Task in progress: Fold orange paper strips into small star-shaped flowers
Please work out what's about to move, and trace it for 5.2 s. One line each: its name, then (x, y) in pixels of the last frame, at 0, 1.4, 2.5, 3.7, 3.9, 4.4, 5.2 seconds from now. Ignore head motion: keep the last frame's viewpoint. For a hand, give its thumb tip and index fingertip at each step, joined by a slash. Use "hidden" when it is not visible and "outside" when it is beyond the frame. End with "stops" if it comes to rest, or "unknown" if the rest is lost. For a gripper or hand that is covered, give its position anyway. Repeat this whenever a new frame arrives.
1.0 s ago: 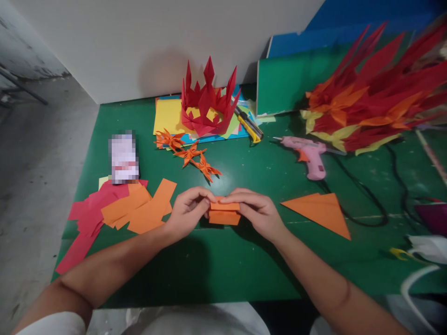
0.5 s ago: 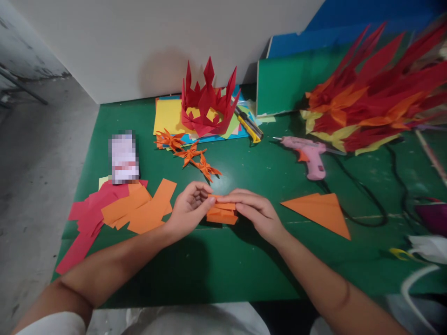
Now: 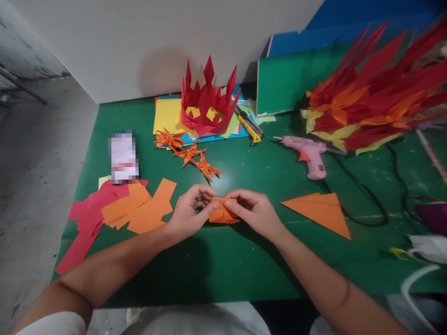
folded orange paper piece: (223, 210) (222, 213) (222, 206) (222, 203) (223, 205) (222, 212) (219, 201)
left hand: (218, 203)/(213, 196) (218, 205)/(217, 207) (220, 204)/(215, 201) (222, 209)/(219, 201) (221, 205)/(218, 207) (219, 205)/(219, 212) (216, 197)/(209, 199)
right hand: (224, 202)/(225, 206) (223, 205)/(224, 208) (224, 204)/(233, 209) (227, 209)/(220, 202) (224, 206)/(223, 210) (225, 207)/(227, 217) (223, 197)/(224, 205)

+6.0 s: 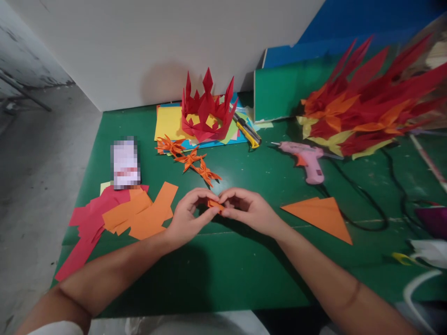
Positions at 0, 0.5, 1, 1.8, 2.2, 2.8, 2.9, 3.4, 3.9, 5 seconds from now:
folded orange paper piece: (217, 206) (221, 203) (223, 200) (217, 203) (216, 206) (218, 208) (218, 209) (218, 209) (217, 209) (217, 205)
left hand: (218, 207)/(215, 201) (215, 203)/(208, 193) (214, 203)/(218, 198) (207, 197)/(203, 191) (211, 201)/(209, 192) (215, 206)/(218, 198) (217, 207)/(218, 198) (216, 206)/(219, 197) (215, 206)/(221, 197) (211, 203)/(212, 193)
right hand: (221, 212)/(220, 204) (231, 195)/(226, 185) (233, 195)/(225, 183) (232, 199)/(229, 196) (230, 203)/(221, 204) (222, 200)/(222, 201) stops

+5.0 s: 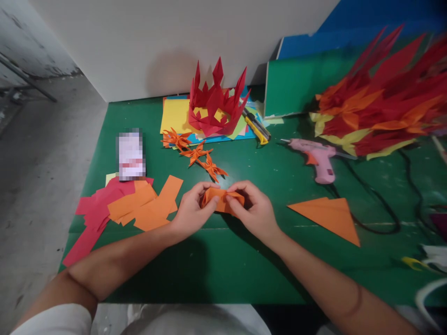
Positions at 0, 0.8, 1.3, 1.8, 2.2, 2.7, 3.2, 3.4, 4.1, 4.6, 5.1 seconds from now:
folded orange paper piece: (223, 200) (222, 204) (223, 205) (223, 204) (223, 204) (223, 205) (223, 206) (218, 198) (213, 191) stops
left hand: (216, 197)/(217, 188) (215, 200)/(221, 190) (216, 200)/(222, 192) (215, 199)/(221, 191) (218, 201)/(221, 192) (217, 202)/(222, 193) (217, 201)/(219, 192) (215, 195)/(212, 187) (212, 186)/(203, 181) (215, 187)/(204, 182) (216, 194)/(205, 183)
right hand: (230, 197)/(228, 194) (229, 198)/(230, 199) (229, 200)/(230, 200) (230, 200)/(230, 199) (229, 199)/(229, 199) (227, 200)/(227, 198) (227, 196)/(233, 195) (227, 200)/(233, 190) (227, 197)/(226, 195) (225, 201)/(221, 202) (223, 201)/(220, 202)

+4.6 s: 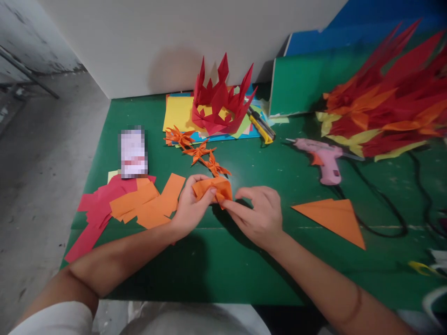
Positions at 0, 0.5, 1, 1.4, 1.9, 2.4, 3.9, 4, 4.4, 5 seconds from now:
folded orange paper piece: (214, 191) (214, 191) (214, 191) (214, 191) (215, 192) (215, 194) (215, 194) (214, 194) (216, 197) (227, 204)
left hand: (219, 187)/(207, 181) (219, 193)/(208, 182) (218, 193)/(210, 181) (218, 195)/(210, 180) (219, 194)/(210, 181) (220, 194)/(210, 184) (218, 192)/(203, 184) (220, 194)/(205, 185) (223, 200)/(217, 187) (226, 200)/(219, 193)
right hand: (228, 200)/(224, 202) (226, 200)/(223, 202) (227, 201)/(225, 205) (227, 201)/(225, 206) (226, 201)/(224, 205) (225, 204)/(221, 205) (230, 197)/(224, 202) (225, 200)/(223, 205) (224, 201)/(230, 209) (233, 193)/(238, 198)

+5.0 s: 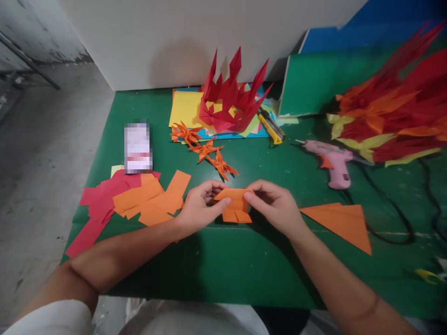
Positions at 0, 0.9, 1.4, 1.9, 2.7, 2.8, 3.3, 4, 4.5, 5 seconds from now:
folded orange paper piece: (235, 204) (237, 209) (239, 208) (243, 204) (239, 212) (239, 213) (229, 197) (231, 192) (231, 197) (230, 198)
left hand: (235, 200)/(227, 192) (235, 198)/(231, 200) (234, 196)/(232, 196) (235, 196)/(233, 199) (232, 200)/(225, 205) (231, 200)/(225, 205) (223, 191)/(223, 187) (225, 191)/(231, 183) (225, 192)/(229, 188) (223, 192)/(230, 188)
right hand: (242, 193)/(246, 198) (248, 191)/(246, 199) (242, 190)/(238, 196) (247, 186)/(241, 187) (243, 190)/(246, 203) (243, 189)/(248, 205) (243, 211)/(248, 187) (236, 202)/(238, 188) (241, 200)/(235, 196) (241, 200)/(234, 199)

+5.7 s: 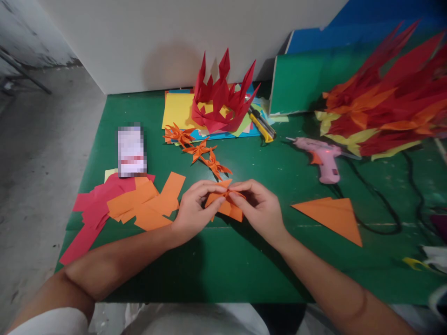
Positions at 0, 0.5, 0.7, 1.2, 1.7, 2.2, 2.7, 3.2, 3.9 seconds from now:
folded orange paper piece: (226, 200) (226, 202) (226, 203) (226, 202) (223, 203) (224, 206) (221, 200) (225, 203) (230, 220)
left hand: (223, 197)/(226, 193) (222, 197)/(224, 197) (221, 199)/(222, 199) (222, 197)/(223, 195) (220, 200)/(213, 191) (224, 205)/(214, 190) (220, 200)/(211, 188) (218, 207)/(217, 196) (240, 216)/(229, 206)
right hand: (230, 193)/(232, 194) (231, 194)/(232, 196) (231, 194)/(232, 196) (231, 193)/(233, 196) (228, 197)/(229, 194) (230, 202)/(238, 191) (233, 200)/(233, 192) (230, 202)/(229, 197) (243, 215)/(244, 215)

